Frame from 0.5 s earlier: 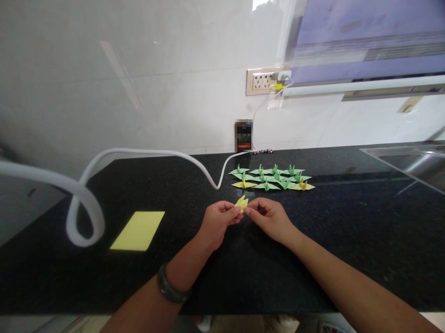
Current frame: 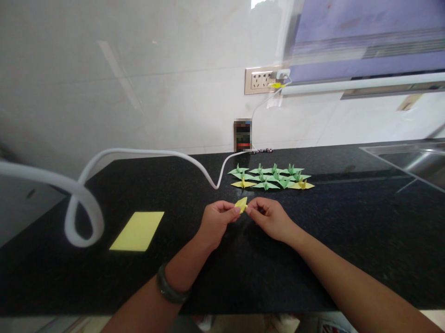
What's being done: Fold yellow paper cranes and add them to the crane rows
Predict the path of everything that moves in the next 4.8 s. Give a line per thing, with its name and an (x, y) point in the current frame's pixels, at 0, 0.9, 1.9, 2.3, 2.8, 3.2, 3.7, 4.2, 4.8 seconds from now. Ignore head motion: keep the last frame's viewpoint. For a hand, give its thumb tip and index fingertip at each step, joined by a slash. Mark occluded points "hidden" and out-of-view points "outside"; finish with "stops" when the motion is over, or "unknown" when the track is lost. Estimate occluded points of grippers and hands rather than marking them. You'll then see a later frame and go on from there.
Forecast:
yellow paper crane: (241, 204) (243, 209) (241, 212) (240, 211) (243, 211) (243, 210) (246, 218) (245, 214) (245, 208)
left hand: (240, 209)/(239, 209) (247, 214)/(247, 209) (245, 213)/(245, 215) (245, 213)/(245, 213) (247, 217)/(241, 199) (243, 214)/(241, 216) (245, 216)/(245, 228) (240, 211)/(243, 222) (236, 209)/(240, 223)
right hand: (250, 210)/(250, 216) (250, 212)/(251, 218) (250, 213)/(250, 218) (248, 212)/(248, 218) (252, 202)/(245, 198) (248, 214)/(249, 215) (246, 215)/(248, 226) (251, 212)/(250, 220) (251, 209)/(250, 216)

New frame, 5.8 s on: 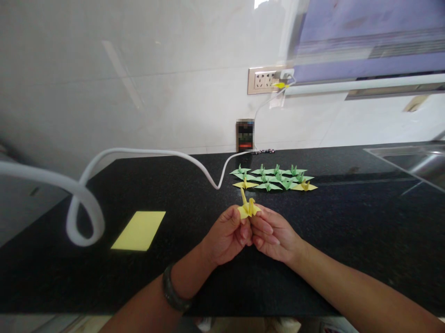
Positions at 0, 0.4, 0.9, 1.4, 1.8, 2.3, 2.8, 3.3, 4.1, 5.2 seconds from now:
yellow paper crane: (249, 209) (250, 207) (247, 203) (243, 205) (243, 202) (246, 201) (241, 199) (233, 215) (242, 213) (228, 166)
left hand: (239, 211)/(243, 227) (241, 211)/(243, 225) (223, 201)/(237, 217) (231, 200)/(237, 213) (231, 200)/(237, 212) (233, 202)/(232, 210) (228, 198)/(227, 207) (226, 204)/(221, 211) (217, 193)/(214, 204) (194, 186)/(193, 197)
right hand: (256, 210)/(257, 218) (258, 211)/(261, 220) (257, 203)/(258, 217) (254, 206)/(254, 216) (257, 203)/(257, 214) (261, 199)/(261, 210) (259, 198)/(258, 208) (250, 199)/(248, 194) (256, 212)/(258, 217) (231, 163)/(235, 164)

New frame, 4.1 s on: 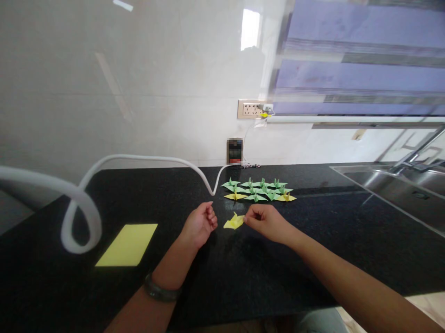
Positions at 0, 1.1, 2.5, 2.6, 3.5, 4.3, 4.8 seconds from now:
yellow paper crane: (235, 221) (223, 178) (255, 206) stops
yellow paper sheet: hidden hidden hidden hidden hidden (132, 268) (190, 226)
stack of yellow paper: (129, 245) (129, 245) (129, 245) (129, 245) (118, 303) (112, 281) (117, 270)
left hand: (212, 203)/(210, 213) (192, 196)/(190, 206) (197, 199)/(195, 210) (198, 199)/(197, 209) outside/(119, 306) (110, 299)/(112, 281) (86, 306)/(100, 299)
right hand: (248, 219)/(249, 224) (224, 176)/(227, 177) (262, 207)/(266, 213) (260, 221)/(263, 227) (203, 289)/(206, 293) (149, 272)/(156, 268) (209, 224)/(207, 224)

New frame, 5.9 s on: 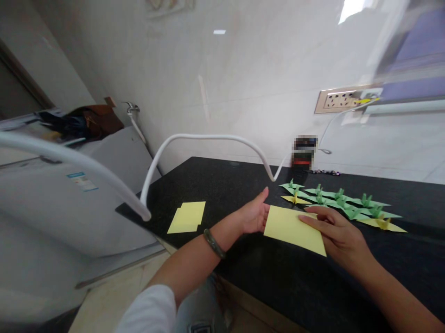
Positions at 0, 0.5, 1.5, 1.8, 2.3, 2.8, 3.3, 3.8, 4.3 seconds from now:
yellow paper sheet: (295, 229) (292, 202) (297, 213) (296, 213) (296, 215) (295, 218) stops
left hand: (267, 193)/(288, 218) (286, 200)/(291, 195) (293, 210)/(294, 209) (293, 210)/(295, 210) (291, 209)/(288, 204) (290, 212)/(289, 210) (293, 210)/(290, 211) (292, 213)/(289, 211) (293, 215)/(291, 212)
right hand: (316, 230)/(300, 219) (310, 216)/(306, 216) (316, 211)/(313, 220) (315, 211)/(312, 220) (312, 211)/(314, 221) (311, 212)/(312, 221) (310, 212)/(311, 220) (311, 211)/(311, 220) (314, 210)/(312, 219)

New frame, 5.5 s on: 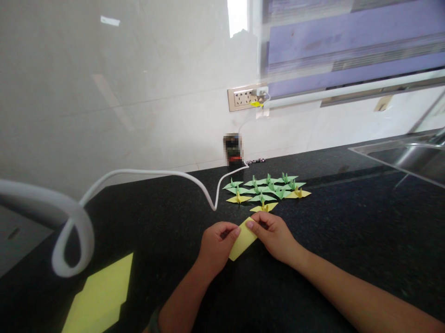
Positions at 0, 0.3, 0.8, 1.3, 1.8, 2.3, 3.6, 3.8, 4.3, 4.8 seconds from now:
yellow paper sheet: (243, 239) (244, 238) (245, 240) (238, 229) (240, 227) (248, 258) (241, 244) (247, 255) (241, 230) (231, 236)
left hand: (238, 230)/(241, 232) (238, 230)/(245, 228) (240, 232)/(241, 237) (232, 223)/(233, 225) (233, 224)/(235, 226) (244, 237)/(240, 222) (231, 230)/(231, 240) (237, 238)/(237, 247) (228, 220)/(237, 221) (228, 223)/(236, 222)
right hand: (249, 223)/(250, 229) (251, 221)/(251, 228) (248, 224)/(249, 226) (248, 225)/(250, 232) (247, 225)/(248, 233) (248, 242)/(250, 249) (266, 235)/(263, 241) (257, 235)/(251, 229) (249, 223)/(250, 235) (248, 247)/(241, 246)

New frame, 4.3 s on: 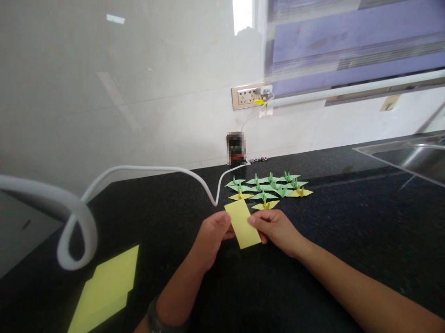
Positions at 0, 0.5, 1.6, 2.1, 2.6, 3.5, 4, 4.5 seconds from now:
yellow paper sheet: (242, 224) (233, 229) (243, 228) (243, 229) (244, 230) (246, 235) (245, 238) (241, 232)
left hand: (230, 214)/(239, 215) (230, 217)/(238, 217) (243, 224)/(247, 227) (243, 223)/(248, 229) (244, 225)/(248, 231) (244, 228)/(247, 232) (242, 229)/(245, 234) (236, 224)/(238, 226)
right hand: (250, 218)/(251, 229) (249, 240)/(242, 238) (249, 222)/(249, 222) (250, 221)/(253, 228) (251, 219)/(252, 228) (251, 222)/(252, 230) (254, 224)/(251, 226) (250, 243)/(251, 236)

